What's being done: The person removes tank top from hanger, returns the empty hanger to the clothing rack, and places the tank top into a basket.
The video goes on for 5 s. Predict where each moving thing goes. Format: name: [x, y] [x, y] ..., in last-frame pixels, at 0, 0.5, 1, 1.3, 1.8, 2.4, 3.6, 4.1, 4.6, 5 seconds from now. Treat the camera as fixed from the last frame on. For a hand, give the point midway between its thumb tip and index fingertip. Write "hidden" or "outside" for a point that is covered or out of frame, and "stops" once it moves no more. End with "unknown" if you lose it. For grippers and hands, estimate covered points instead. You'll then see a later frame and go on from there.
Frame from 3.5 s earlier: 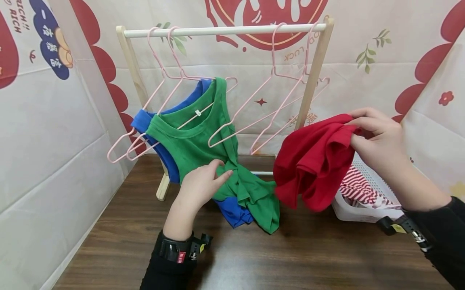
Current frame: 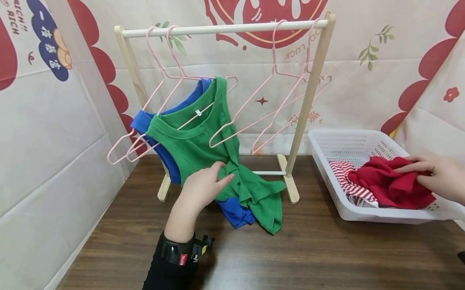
red tank top: [392, 184] [382, 183] [378, 183] [381, 182] [416, 186] stops
left hand: [237, 170] [237, 170] [236, 170] [236, 170] [234, 163] [226, 156] [168, 130] [152, 130] [151, 134] [162, 134]
right hand: [412, 176] [402, 195] [398, 201] [399, 201] unknown

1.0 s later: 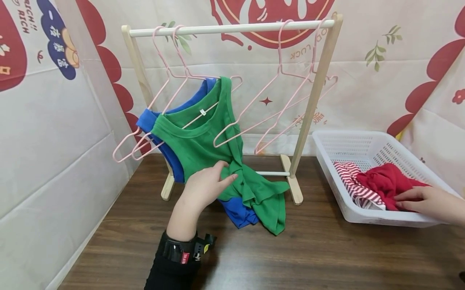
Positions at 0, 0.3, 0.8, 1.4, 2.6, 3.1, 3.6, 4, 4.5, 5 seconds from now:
red tank top: [389, 184] [391, 183] [429, 186] stops
left hand: [240, 170] [240, 170] [238, 163] [231, 156] [173, 129] [157, 129] [156, 132] [167, 133] [171, 136] [177, 133]

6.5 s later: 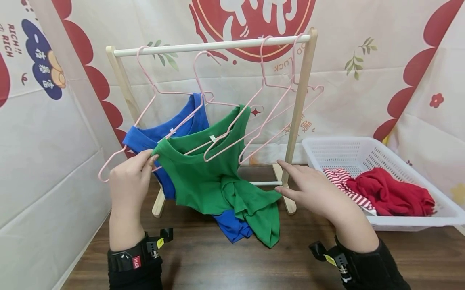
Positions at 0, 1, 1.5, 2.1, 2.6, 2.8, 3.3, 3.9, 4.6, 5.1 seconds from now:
green tank top: [213, 177] [217, 182] [221, 189] [228, 195] [232, 197] [236, 199] [240, 201] stops
pink hanger: [207, 127] [213, 145] [219, 162] [227, 174] [239, 185] [243, 188] [250, 191] [257, 199] [265, 199] [264, 193]
left hand: [163, 154] [167, 163] [174, 174] [181, 180] [189, 184] [194, 186] [205, 190] [210, 197] [215, 201] [214, 197]
right hand: [284, 175] [285, 169] [286, 163] [278, 169] [283, 187] [288, 191] [293, 194] [301, 205] [304, 199] [294, 188]

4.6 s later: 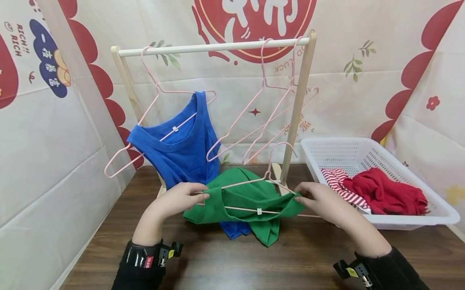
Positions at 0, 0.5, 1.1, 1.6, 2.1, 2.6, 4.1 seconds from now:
pink hanger: [264, 197] [263, 191] [261, 190] [260, 191] [261, 189] [261, 187] [277, 180]
left hand: [215, 198] [215, 194] [211, 194] [211, 192] [221, 191] [229, 188] [214, 178]
right hand: [302, 198] [293, 187] [276, 179] [266, 184] [266, 178] [262, 178] [291, 167]

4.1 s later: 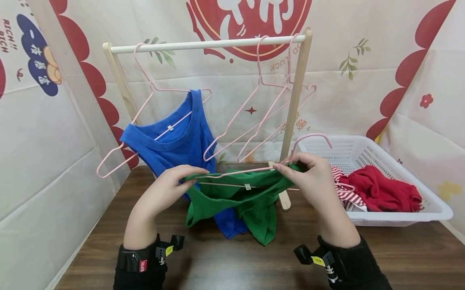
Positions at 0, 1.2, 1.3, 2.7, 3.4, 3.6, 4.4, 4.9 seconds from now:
pink hanger: [273, 178] [273, 179] [273, 178] [266, 178] [258, 178] [255, 177] [241, 168] [234, 164]
left hand: [210, 177] [206, 176] [206, 176] [206, 175] [192, 169] [187, 169] [169, 166] [162, 164]
right hand: [287, 165] [288, 162] [288, 162] [279, 166] [275, 167] [275, 167] [281, 167] [286, 166]

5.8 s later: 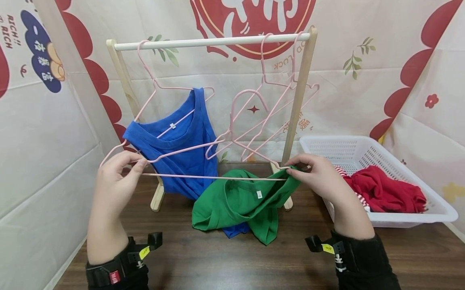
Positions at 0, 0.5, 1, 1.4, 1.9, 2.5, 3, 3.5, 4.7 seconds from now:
pink hanger: [227, 160] [221, 159] [218, 155] [219, 153] [220, 146] [228, 141] [199, 125] [168, 112] [211, 102]
left hand: [153, 160] [149, 160] [146, 159] [148, 158] [149, 158] [148, 157] [119, 160] [103, 157] [167, 140]
right hand: [294, 169] [297, 169] [299, 166] [298, 165] [302, 155] [312, 146] [301, 162] [290, 173] [277, 189]

